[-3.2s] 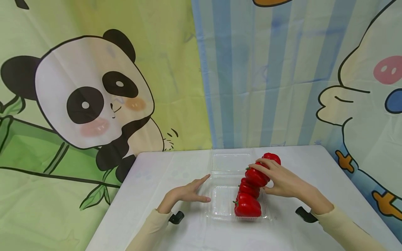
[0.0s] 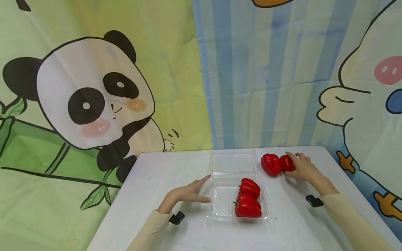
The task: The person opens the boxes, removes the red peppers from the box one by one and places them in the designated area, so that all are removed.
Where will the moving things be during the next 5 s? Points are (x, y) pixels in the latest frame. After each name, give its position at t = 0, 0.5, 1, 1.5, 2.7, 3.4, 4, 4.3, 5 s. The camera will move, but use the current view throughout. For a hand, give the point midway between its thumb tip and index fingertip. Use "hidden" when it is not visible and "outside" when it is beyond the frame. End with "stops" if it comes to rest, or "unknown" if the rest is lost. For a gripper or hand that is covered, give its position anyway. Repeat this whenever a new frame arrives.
right hand: (286, 165) (283, 164) (270, 167) (259, 173) (248, 195) (247, 195) (247, 193) (247, 193) (250, 189)

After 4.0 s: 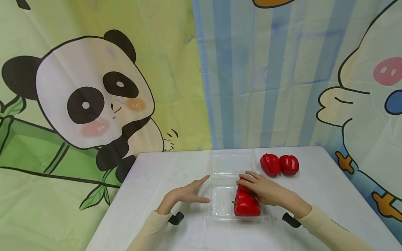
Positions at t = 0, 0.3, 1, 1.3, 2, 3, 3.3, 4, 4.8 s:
red bell pepper: (247, 188) (247, 187) (249, 185) (250, 183) (255, 181) (268, 178) (272, 177) (275, 180) (275, 182)
right hand: (246, 193) (247, 193) (249, 189) (250, 187) (254, 183) (267, 181) (272, 180) (272, 182) (270, 185)

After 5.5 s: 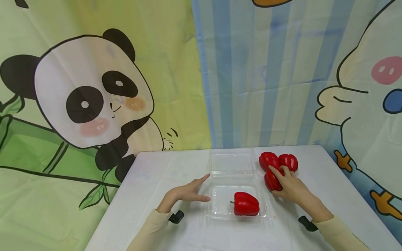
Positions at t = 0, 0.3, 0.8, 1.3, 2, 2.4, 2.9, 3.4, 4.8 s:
right hand: (272, 183) (272, 183) (272, 183) (271, 182) (262, 182) (254, 189) (249, 203) unknown

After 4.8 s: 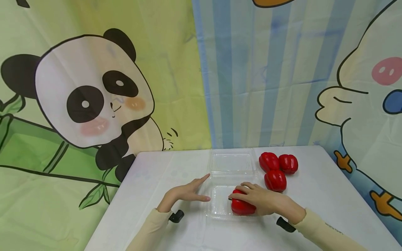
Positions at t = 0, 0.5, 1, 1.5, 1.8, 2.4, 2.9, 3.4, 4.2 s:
red bell pepper: (244, 202) (243, 198) (249, 191) (260, 185) (271, 183) (290, 177) (299, 179) (297, 181) (296, 181)
right hand: (242, 210) (241, 204) (248, 197) (260, 192) (271, 188) (290, 181) (298, 182) (296, 185) (295, 184)

